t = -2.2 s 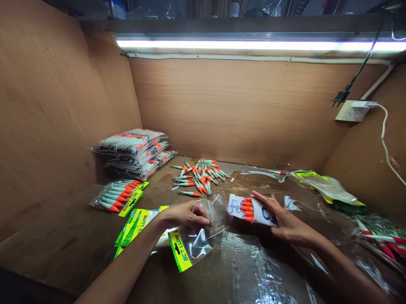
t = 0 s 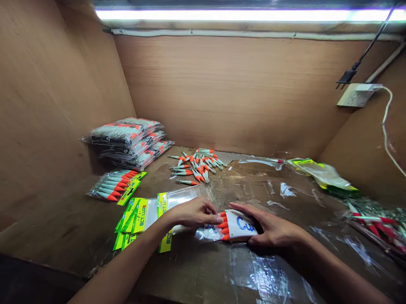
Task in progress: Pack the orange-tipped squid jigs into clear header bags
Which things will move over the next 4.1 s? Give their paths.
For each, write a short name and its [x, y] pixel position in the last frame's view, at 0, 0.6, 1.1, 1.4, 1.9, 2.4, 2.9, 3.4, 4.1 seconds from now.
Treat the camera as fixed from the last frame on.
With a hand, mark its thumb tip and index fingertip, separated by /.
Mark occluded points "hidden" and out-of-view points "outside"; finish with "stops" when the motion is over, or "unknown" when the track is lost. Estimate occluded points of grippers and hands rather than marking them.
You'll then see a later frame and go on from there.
white card sleeve with orange-tipped squid jigs: [230, 225] [230, 225] [226, 224] [225, 224] [225, 219] [229, 183] [205, 174] [200, 174] [200, 174]
clear bag with yellow-green header: [188, 233] [190, 229] [193, 225] [194, 224] [199, 218] [219, 203] [223, 204] [216, 204] [210, 210]
left hand: [222, 224]/[219, 225] [216, 239]/[217, 235] [222, 217]/[221, 188] [208, 226]/[215, 200] [221, 243]/[227, 196] [239, 209]/[235, 176] [207, 178]/[216, 162] [199, 169]/[206, 158] [205, 174]/[209, 164]
right hand: [256, 246]/[233, 205] [254, 245]/[234, 205] [248, 244]/[227, 219] [246, 243]/[231, 223] [241, 239]/[227, 220] [238, 197]/[235, 150] [253, 166]/[247, 141] [210, 201]/[210, 183] [214, 198]/[205, 199]

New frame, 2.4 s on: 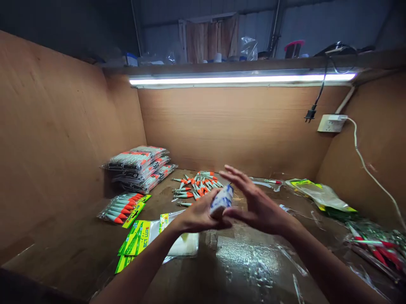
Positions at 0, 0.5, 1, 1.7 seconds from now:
white card sleeve with orange-tipped squid jigs: [221, 203] [203, 196] [199, 195] [199, 196]
clear bag with yellow-green header: [214, 221] [218, 223] [213, 223] [208, 230]
left hand: [230, 226]/[228, 197] [203, 198]/[212, 184] [198, 190]/[204, 181] [203, 195]/[207, 186]
right hand: [226, 214]/[222, 175] [239, 188]/[233, 168] [207, 220]/[206, 203] [211, 218]/[203, 219]

